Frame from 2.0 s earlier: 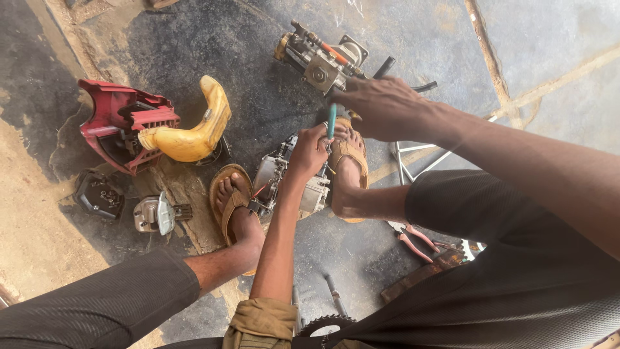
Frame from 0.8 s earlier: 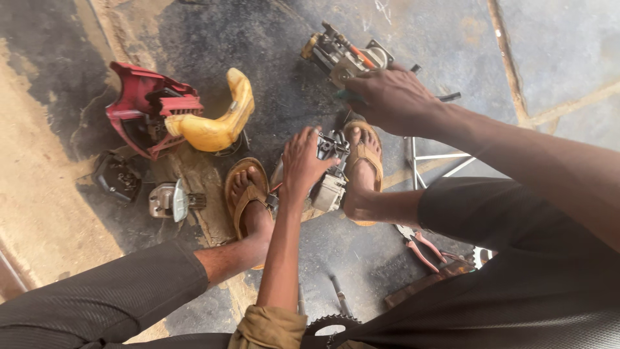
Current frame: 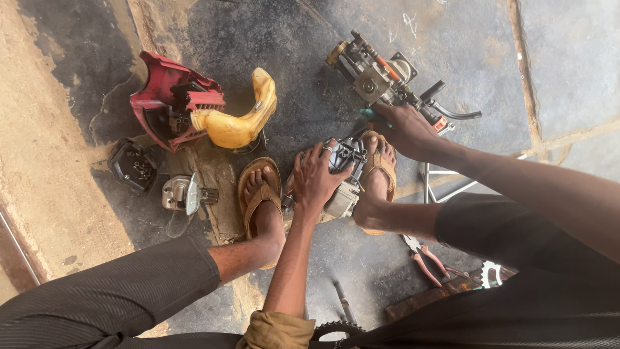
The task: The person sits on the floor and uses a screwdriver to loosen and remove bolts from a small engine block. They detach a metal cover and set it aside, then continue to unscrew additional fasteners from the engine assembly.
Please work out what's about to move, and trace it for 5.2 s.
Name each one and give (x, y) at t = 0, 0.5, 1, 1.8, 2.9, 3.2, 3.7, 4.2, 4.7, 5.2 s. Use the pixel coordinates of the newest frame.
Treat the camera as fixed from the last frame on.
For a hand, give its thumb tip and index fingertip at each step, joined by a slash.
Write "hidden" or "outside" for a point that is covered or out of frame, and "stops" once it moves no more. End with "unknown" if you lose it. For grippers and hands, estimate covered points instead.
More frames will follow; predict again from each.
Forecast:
teal T-handle screwdriver: (369, 117) (367, 112) (358, 119) (354, 121) (369, 114) (348, 117) (342, 128) (337, 137) (333, 128) (330, 119)
left hand: (353, 171)/(332, 139) (356, 171)/(328, 140) (357, 175)/(329, 143) (358, 177)/(331, 142) (357, 175)/(330, 141) (356, 174)/(330, 141) (345, 169)/(324, 146) (334, 144)/(322, 134) (326, 135)/(326, 130) (322, 134)/(322, 129)
right hand: (372, 123)/(370, 114) (367, 120)/(374, 119) (367, 127)/(366, 118) (353, 122)/(356, 122) (357, 122)/(363, 106) (366, 118)/(343, 112) (347, 123)/(361, 100) (333, 138)/(327, 123) (335, 139)/(330, 127) (322, 111)/(341, 113)

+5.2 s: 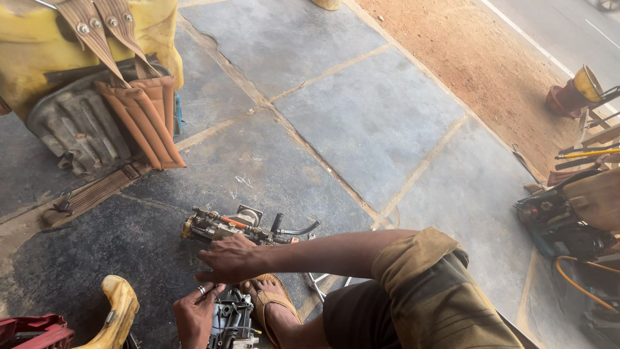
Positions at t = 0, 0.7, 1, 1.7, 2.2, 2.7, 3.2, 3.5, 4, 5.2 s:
teal T-handle screwdriver: (215, 276) (206, 270) (210, 270) (219, 278) (226, 284) (223, 280) (230, 283) (225, 277) (223, 283) (219, 259)
left hand: (216, 290)/(215, 285) (216, 290)/(214, 283) (211, 289)/(207, 296) (221, 288)/(223, 280) (235, 287)/(236, 281) (233, 284)/(235, 281) (231, 285)/(235, 282) (234, 286)/(233, 279) (227, 288)/(234, 283) (231, 283)/(227, 280)
right hand: (197, 279)/(219, 270) (205, 288)/(212, 279) (221, 293)/(211, 293) (215, 294)/(213, 282) (211, 280)/(230, 271) (231, 289)/(226, 285) (214, 271)/(225, 265) (215, 285)/(247, 274) (218, 287)/(217, 287) (213, 268)/(205, 256)

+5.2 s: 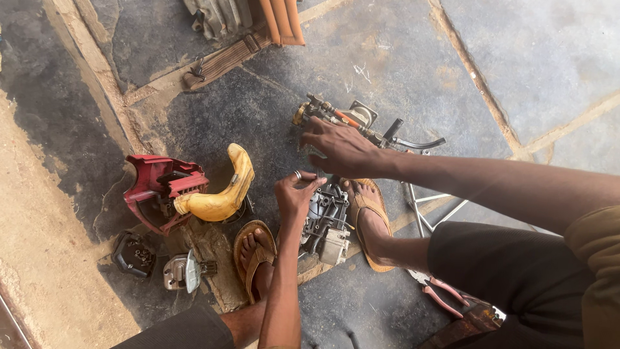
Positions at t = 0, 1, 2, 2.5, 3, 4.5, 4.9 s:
teal T-handle screwdriver: (315, 155) (316, 164) (316, 170) (311, 175) (305, 179) (313, 167) (313, 173)
left hand: (320, 182)/(317, 178) (316, 179)/(317, 173) (320, 181)/(320, 174) (307, 181)/(306, 176) (309, 189)/(303, 174) (323, 186)/(313, 180) (316, 191)/(316, 183)
right hand: (312, 161)/(305, 148) (316, 164)/(311, 158) (309, 179)/(314, 158) (310, 172)/(303, 169) (305, 191)/(297, 175) (308, 185)/(308, 159) (310, 180)/(312, 173)

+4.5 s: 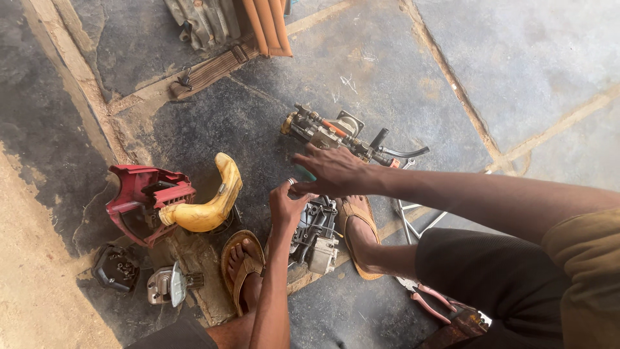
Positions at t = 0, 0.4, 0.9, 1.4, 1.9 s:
teal T-handle screwdriver: (305, 174) (305, 181) (306, 170) (331, 51) (361, 276)
small silver engine block: (311, 235) (311, 235) (311, 235) (311, 235) (297, 245)
left hand: (315, 194)/(305, 188) (308, 199)/(308, 190) (309, 194)/(312, 189) (295, 184)/(302, 184) (330, 207)/(325, 186)
right hand: (300, 192)/(300, 167) (302, 188)/(304, 181) (301, 171)/(311, 174) (327, 18)/(336, 29) (362, 290)/(361, 262)

